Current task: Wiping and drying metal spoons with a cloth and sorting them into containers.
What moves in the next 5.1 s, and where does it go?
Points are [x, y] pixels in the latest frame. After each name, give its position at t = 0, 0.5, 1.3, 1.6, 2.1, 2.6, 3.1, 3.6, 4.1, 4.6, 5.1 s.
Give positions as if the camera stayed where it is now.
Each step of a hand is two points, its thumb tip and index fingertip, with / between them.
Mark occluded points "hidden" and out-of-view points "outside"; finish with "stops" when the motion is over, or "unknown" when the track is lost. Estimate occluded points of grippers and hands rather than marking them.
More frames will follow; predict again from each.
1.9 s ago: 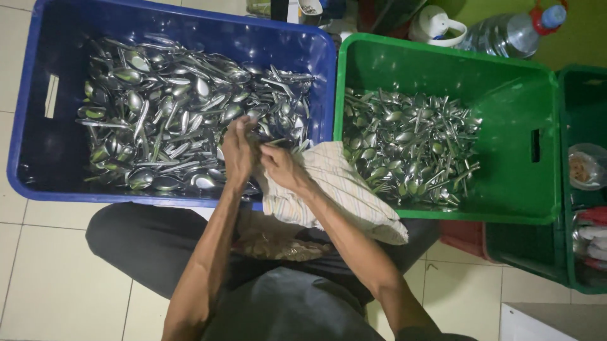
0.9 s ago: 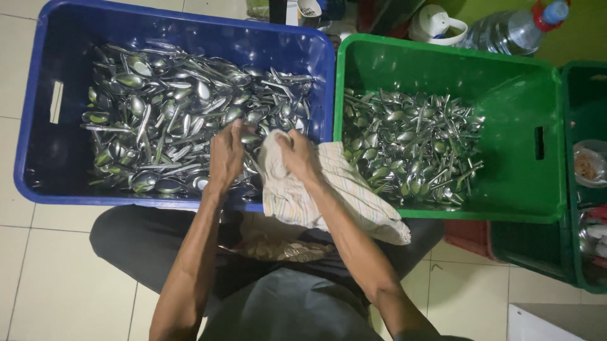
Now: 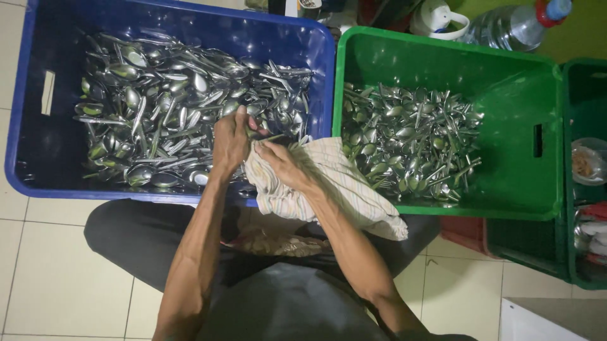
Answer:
striped white cloth: [324, 189] [328, 189] [325, 187] [327, 183] [326, 183] [329, 184] [329, 189] [329, 191] [330, 193] [337, 186] [329, 193]
metal spoon: [264, 138] [261, 139] [262, 131] [263, 140] [257, 144] [266, 142] [251, 158] [259, 143] [254, 145] [305, 95] [253, 130]
left hand: [246, 108]/[261, 131] [248, 108]/[257, 110] [246, 137]/[259, 137] [259, 148]/[267, 158] [254, 150]/[264, 155] [269, 151]/[268, 149] [225, 128]/[249, 123] [236, 123]/[249, 112] [230, 117]/[237, 108] [286, 182]/[281, 161] [266, 132]/[282, 133]
right hand: [256, 150]/[258, 147] [262, 146]/[267, 146] [288, 136]/[285, 122] [265, 130]/[270, 123] [260, 130]/[262, 129] [270, 131]/[273, 127] [266, 149]/[265, 143] [268, 163]/[266, 159] [261, 163]/[261, 161] [301, 116]/[297, 105] [277, 151]/[274, 142]

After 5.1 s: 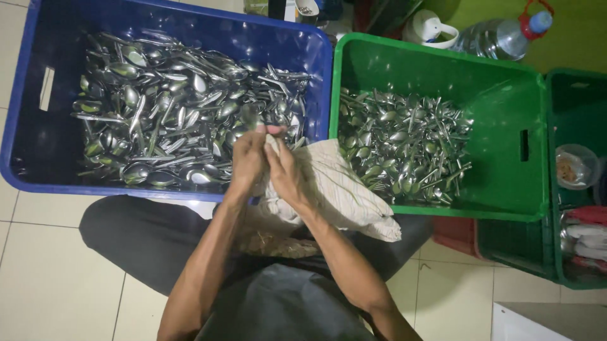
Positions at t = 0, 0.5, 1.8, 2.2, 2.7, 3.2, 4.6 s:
striped white cloth: [327, 189] [330, 185] [326, 187] [329, 187] [331, 185] [329, 180] [315, 181]
metal spoon: [254, 127] [255, 136] [231, 146] [417, 108] hidden hidden hidden
metal spoon: hidden hidden hidden hidden hidden [220, 58] [243, 110]
left hand: [267, 128]/[283, 130] [259, 144]/[272, 155] [227, 151]/[232, 154] [262, 80]/[262, 67] [260, 107]/[259, 108] [229, 67]/[231, 53] [231, 88]/[235, 92]
right hand: [277, 147]/[274, 139] [257, 134]/[256, 128] [291, 136]/[291, 133] [278, 156]/[278, 157] [273, 152]/[269, 151] [268, 146]/[279, 139] [250, 129]/[252, 141]

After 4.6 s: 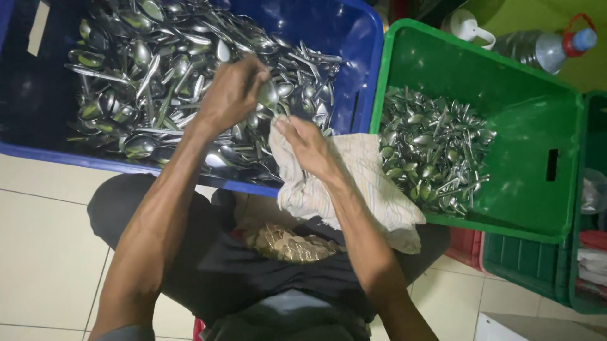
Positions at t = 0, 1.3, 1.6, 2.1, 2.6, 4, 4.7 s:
striped white cloth: [341, 188] [350, 183] [347, 183] [344, 187] [339, 176] [341, 173] [337, 177]
metal spoon: [273, 102] [345, 72] [335, 75] [278, 70] [296, 105] stops
left hand: [263, 77]/[266, 82] [315, 158]/[312, 145] [307, 144]/[292, 147] [271, 87]/[286, 98] [288, 114]/[291, 132] [272, 126]/[275, 125] [287, 125]/[292, 124]
right hand: [280, 124]/[277, 137] [334, 105]/[333, 106] [329, 107]/[329, 108] [324, 139]/[324, 127] [317, 80]/[318, 79] [317, 81]/[316, 72] [311, 93]/[311, 89]

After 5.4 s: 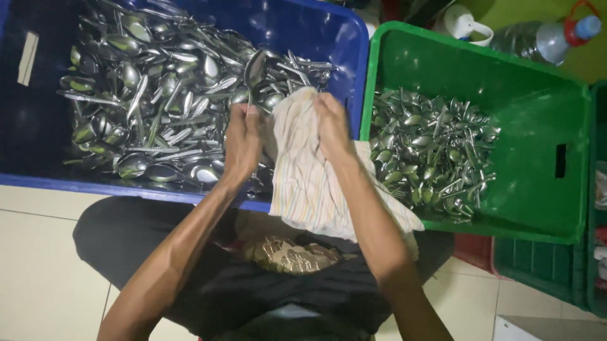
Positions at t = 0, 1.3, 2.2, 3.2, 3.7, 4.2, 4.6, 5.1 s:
metal spoon: [251, 93] [258, 94] [269, 123] [256, 98] [279, 111] [230, 102] [417, 126] hidden
left hand: [253, 110]/[258, 115] [261, 105]/[271, 114] [259, 95]/[273, 113] [253, 99]/[269, 115] [264, 126]/[276, 131] [231, 107]/[240, 102] [285, 95]/[292, 89] [242, 110]/[240, 96]
right hand: [318, 97]/[312, 98] [290, 87]/[293, 90] [261, 126]/[266, 134] [296, 115]/[299, 92] [309, 91]/[306, 88] [273, 149]/[282, 118] [288, 147]/[294, 146] [307, 109]/[320, 98]

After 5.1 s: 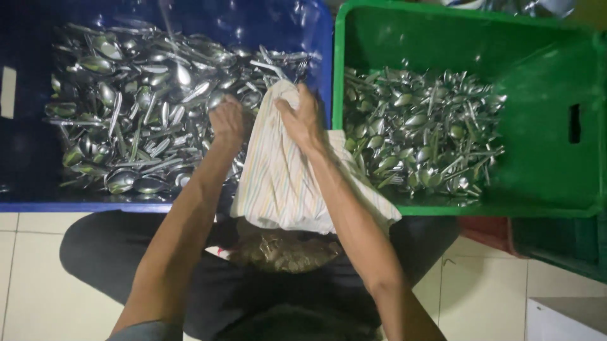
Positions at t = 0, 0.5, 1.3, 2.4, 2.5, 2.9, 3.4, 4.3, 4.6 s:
striped white cloth: [303, 170] [298, 163] [312, 156] [316, 158] [317, 158] [319, 157] [308, 163] [315, 168] [314, 172]
metal spoon: hidden [175, 91] [229, 97] [230, 101] [231, 108] [243, 107] [254, 91] [254, 95] [229, 128]
left hand: [230, 111]/[226, 98] [192, 115]/[191, 111] [213, 118]/[224, 130] [224, 124]/[228, 125] [228, 123]/[235, 125] [232, 127]/[238, 129] [240, 119]/[246, 125] [230, 114]/[244, 116] [191, 90]/[215, 118]
right hand: [278, 102]/[293, 89] [282, 68]/[309, 56] [267, 76]/[271, 45] [259, 92]/[260, 80] [245, 101]/[246, 94] [267, 79]/[267, 73] [254, 103]/[262, 91] [243, 91]/[254, 99] [229, 136]/[221, 124]

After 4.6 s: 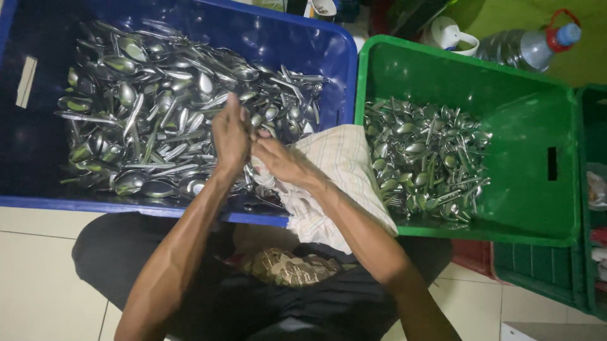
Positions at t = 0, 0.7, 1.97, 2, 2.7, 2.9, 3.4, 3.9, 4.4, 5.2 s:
striped white cloth: [330, 185] [331, 188] [334, 178] [336, 180] [328, 174] [312, 182] [310, 272] [281, 217] [338, 217] [311, 172]
metal spoon: [254, 135] [236, 139] [260, 118] [260, 120] [234, 91] [225, 98] [186, 124] [336, 181] [339, 132] [278, 135]
left hand: [226, 97]/[244, 125] [191, 80]/[208, 109] [259, 134]/[262, 139] [261, 135]/[263, 139] [251, 108]/[254, 110] [234, 127]/[242, 130] [193, 178]/[207, 169] [338, 227]/[326, 194] [341, 186]/[351, 179] [269, 153]/[280, 146]
right hand: [253, 143]/[243, 131] [247, 156]/[251, 167] [287, 107]/[280, 94] [280, 113]/[270, 98] [313, 129]/[306, 122] [343, 187]/[334, 168] [488, 268]/[393, 225] [334, 225]/[337, 198] [363, 204]/[345, 153] [299, 97]/[289, 108]

